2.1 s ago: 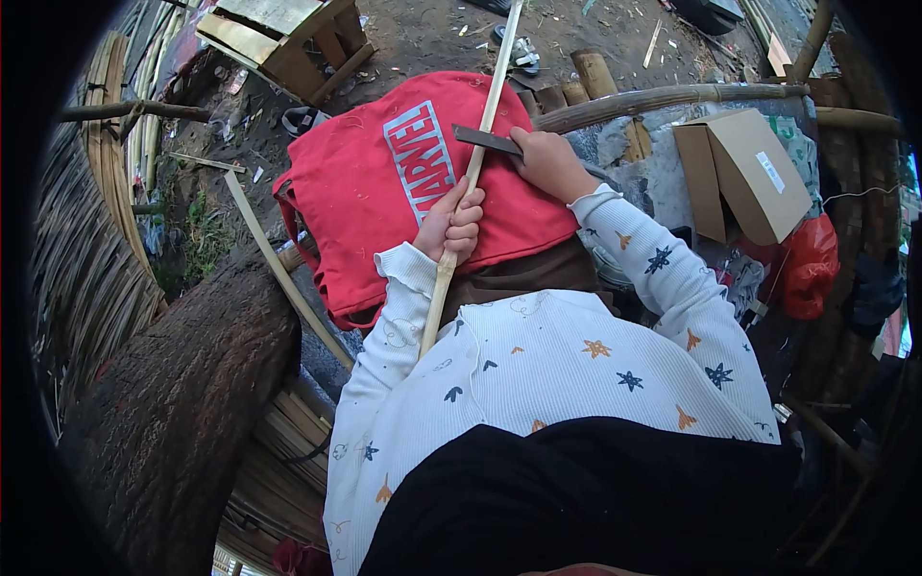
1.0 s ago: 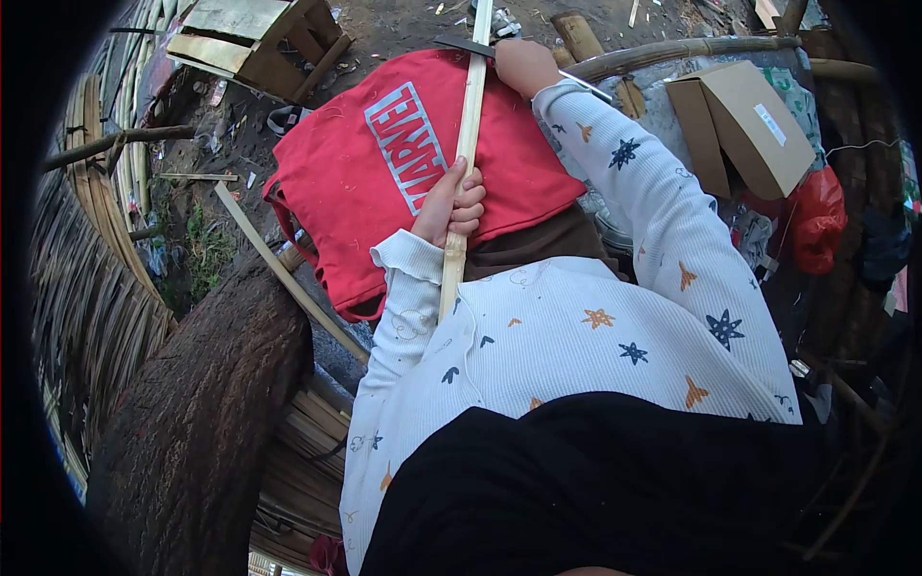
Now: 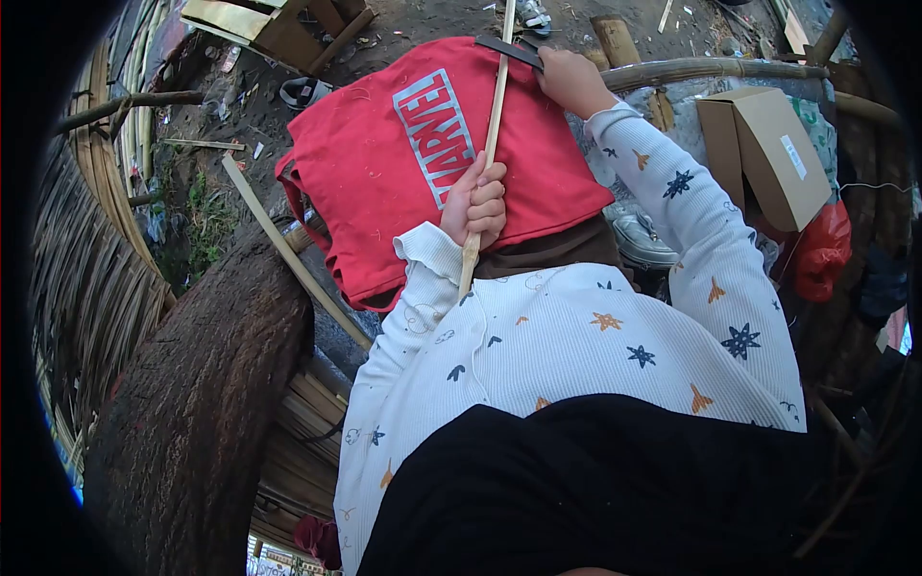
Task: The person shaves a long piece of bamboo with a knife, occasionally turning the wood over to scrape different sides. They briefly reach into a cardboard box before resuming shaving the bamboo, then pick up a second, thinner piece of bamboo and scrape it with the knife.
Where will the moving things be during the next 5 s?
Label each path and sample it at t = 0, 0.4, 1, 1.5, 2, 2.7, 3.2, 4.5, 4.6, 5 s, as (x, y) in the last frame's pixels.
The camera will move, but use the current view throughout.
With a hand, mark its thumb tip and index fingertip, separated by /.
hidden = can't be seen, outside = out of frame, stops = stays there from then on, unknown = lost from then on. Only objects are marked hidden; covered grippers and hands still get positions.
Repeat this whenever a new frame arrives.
long pale bamboo strip: (493, 137) (501, 140) (504, 134) (504, 131) (503, 128) (507, 109) (508, 113) (515, 142) stops
knife with dark blade and metal handle: (539, 62) (545, 118) (527, 42) (537, 87) (534, 28) (534, 17) (537, 70) (549, 85) (545, 67) (548, 78)
left hand: (480, 154)/(478, 183) (490, 152)/(493, 184) (495, 154)/(499, 184) unknown
right hand: (535, 71)/(547, 70) (542, 121)/(553, 118) (533, 46)/(537, 50) (541, 89)/(546, 87) (540, 40)/(546, 41) (540, 24)/(544, 27) (540, 76)/(544, 73) (551, 90)/(560, 90) (549, 73)/(557, 74) (546, 87)/(555, 85)

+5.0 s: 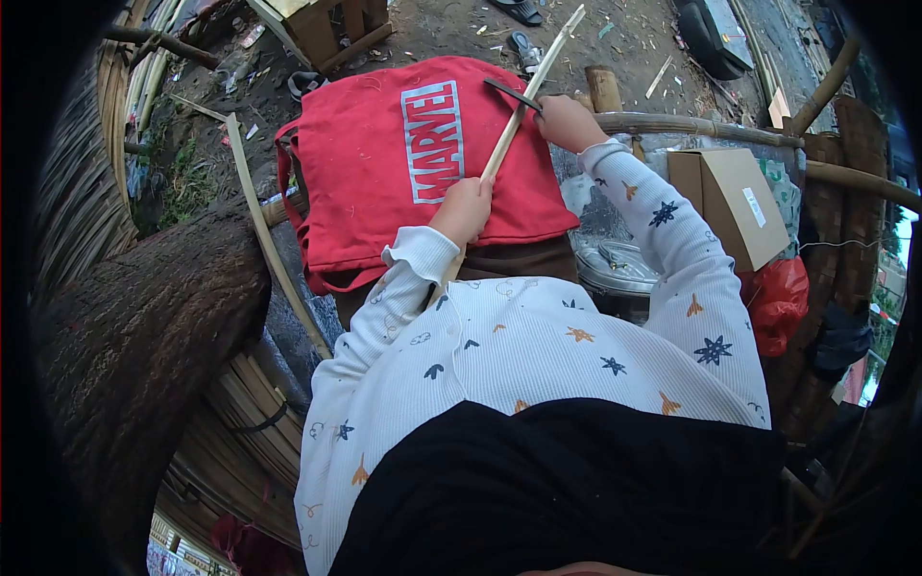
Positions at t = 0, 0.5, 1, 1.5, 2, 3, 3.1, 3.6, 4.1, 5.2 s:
long pale bamboo strip: (500, 153) (501, 153) (504, 145) (509, 147) (507, 137) (483, 164) (482, 163) (455, 157) (456, 162) (458, 140)
knife with dark blade and metal handle: (539, 108) (557, 98) (558, 73) (576, 79) (555, 100) (532, 135) (536, 118) (534, 130) (520, 110) (510, 92)
left hand: (490, 176)/(488, 205) (491, 177)/(487, 202) (492, 177)/(489, 204) (496, 181)/(485, 199) (490, 178)/(487, 202) (480, 167)/(477, 193) (480, 165)/(477, 191) (459, 148)/(459, 178) (455, 165)/(453, 194) (454, 157)/(452, 185)
right hand: (535, 116)/(544, 116) (554, 108)/(563, 105) (558, 80)/(565, 84) (570, 94)/(578, 93) (553, 102)/(564, 101) (532, 140)/(540, 140) (538, 121)/(545, 123) (528, 138)/(536, 137) (520, 114)/(526, 113) (511, 90)/(513, 94)

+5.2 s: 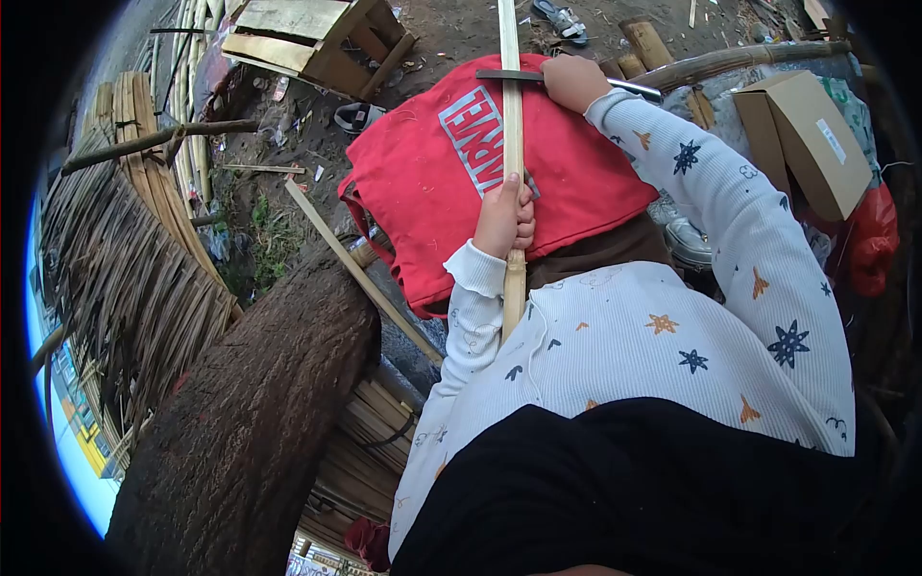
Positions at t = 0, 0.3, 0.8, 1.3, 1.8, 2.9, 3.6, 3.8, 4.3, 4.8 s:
long pale bamboo strip: (513, 153) (514, 149) (512, 145) (511, 124) (515, 117) (512, 88) (512, 96) (519, 121) (551, 156) (549, 156)
knife with dark blade and metal handle: (550, 79) (545, 73) (525, 50) (520, 17) (541, 15) (538, 26) (533, 41) (562, 121) (595, 178) (591, 151)
left hand: (514, 171)/(521, 200) (512, 169)/(519, 198) (513, 170)/(521, 199) (510, 171)/(520, 202) (512, 173)/(521, 203) (509, 170)/(518, 202) (509, 170)/(518, 201) (517, 175)/(523, 204) (544, 191)/(546, 220) (542, 192)/(546, 220)
right hand: (549, 77)/(554, 79) (544, 70)/(547, 74) (526, 47)/(527, 51) (523, 19)/(524, 21) (550, 20)/(553, 24) (536, 14)/(536, 13) (529, 57)/(553, 58) (533, 130)/(581, 129) (571, 188)/(607, 180) (567, 161)/(599, 151)

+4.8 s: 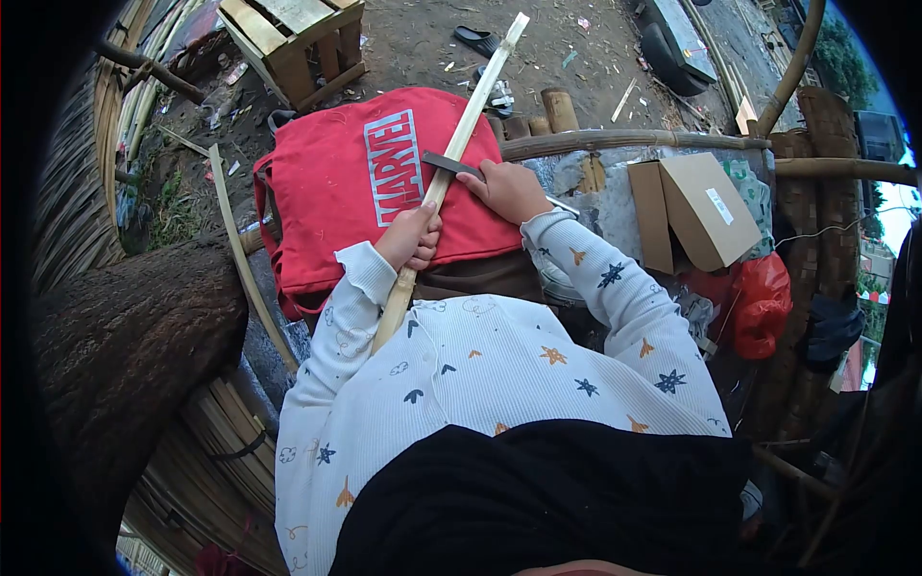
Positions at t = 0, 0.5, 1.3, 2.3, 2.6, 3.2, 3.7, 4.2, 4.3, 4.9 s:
long pale bamboo strip: (447, 170) (444, 173) (434, 168) (427, 154) (429, 151) (430, 150) (437, 145) (442, 143) (445, 141) (439, 124)
knife with dark blade and metal handle: (484, 177) (489, 121) (487, 136) (466, 170) (467, 110) (464, 88) (477, 187) (486, 121) (491, 121) (475, 69)
left hand: (432, 201)/(429, 227) (432, 202)/(429, 228) (417, 194)/(412, 220) (414, 188)/(409, 206) (413, 190)/(409, 211) (414, 189)/(407, 210) (412, 197)/(406, 219) (414, 204)/(410, 228) (415, 204)/(410, 228) (411, 195)/(404, 217)
right hand: (461, 179)/(491, 181) (471, 119)/(496, 141) (468, 140)/(496, 150) (442, 180)/(471, 170) (449, 110)/(480, 124) (448, 83)/(470, 108) (458, 195)/(479, 182) (467, 124)/(488, 122) (470, 124)/(491, 116) (457, 65)/(482, 75)

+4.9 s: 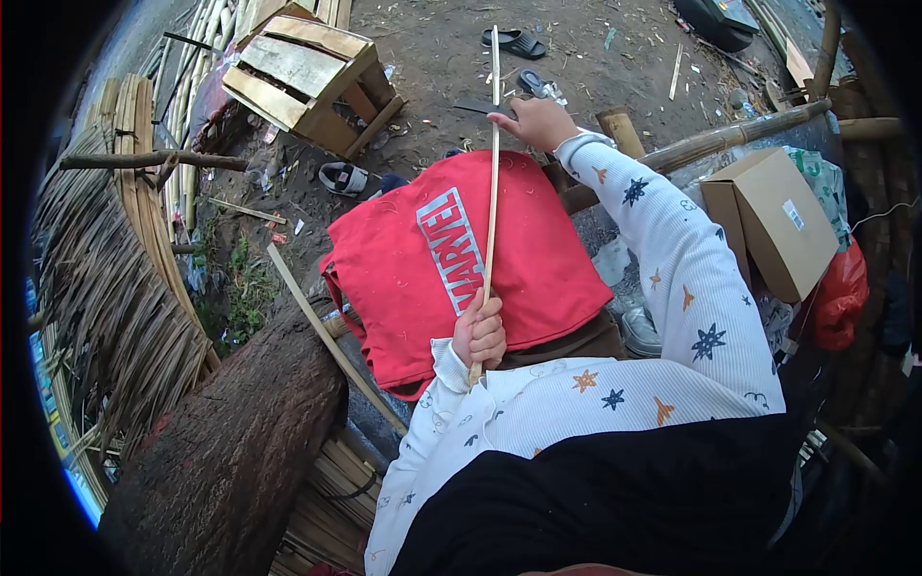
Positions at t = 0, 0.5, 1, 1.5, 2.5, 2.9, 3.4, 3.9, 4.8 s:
long pale bamboo strip: (493, 207) (482, 202) (468, 200) (478, 200) (485, 223) (492, 287) (498, 282) (501, 277) (500, 273)
knife with dark blade and metal handle: (516, 118) (506, 114) (522, 114) (511, 114) (526, 113) (531, 283) (528, 287) (535, 277) (534, 289)
left hand: (480, 291)/(477, 320) (473, 289)/(471, 320) (462, 289)/(460, 319) (468, 287)/(468, 317) (473, 285)/(476, 313) (488, 286)/(495, 315) (498, 289)/(503, 299) stops
right hand: (495, 121)/(525, 120) (485, 126)/(508, 112) (503, 119)/(529, 115) (489, 114)/(519, 109) (514, 110)/(548, 145) (524, 286)/(558, 292) (516, 298)/(551, 295) (517, 290)/(553, 285) (510, 299)/(546, 281)

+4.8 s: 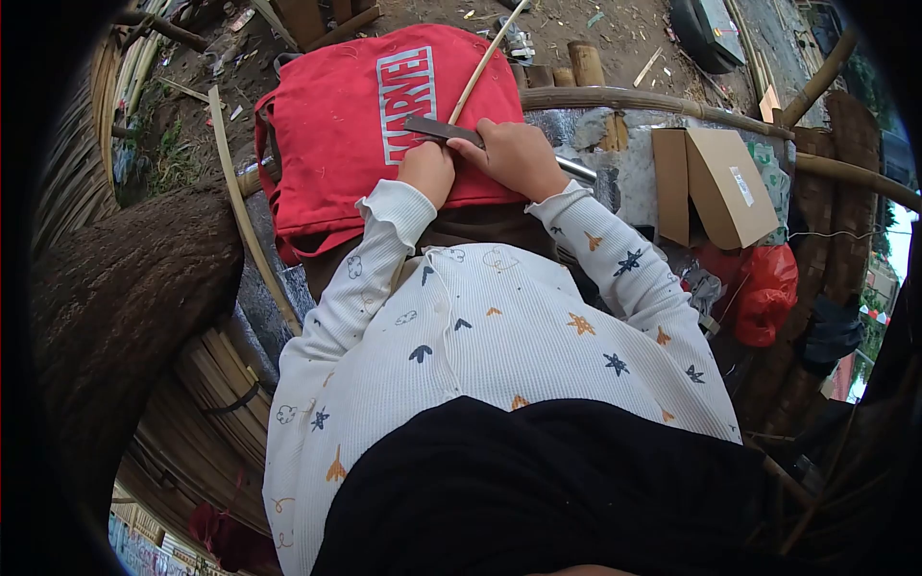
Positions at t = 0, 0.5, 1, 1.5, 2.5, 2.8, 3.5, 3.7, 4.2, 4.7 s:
long pale bamboo strip: (447, 130) (448, 136) (447, 134) (451, 122) (457, 94) (456, 95) (453, 100) (456, 101) (455, 102) (457, 88)
knife with dark blade and metal handle: (483, 141) (502, 110) (495, 117) (510, 45) (515, 31) (532, 5) (505, 37) outside outside (516, 7)
right hand: (456, 141)/(494, 141) (472, 115)/(509, 119) (470, 111)/(506, 110) (489, 61)/(524, 61) (500, 29)/(524, 29) (516, 12)/(544, 14) (487, 37)/(510, 38) outside/(548, 6) outside/(542, 12) (505, 8)/(528, 20)

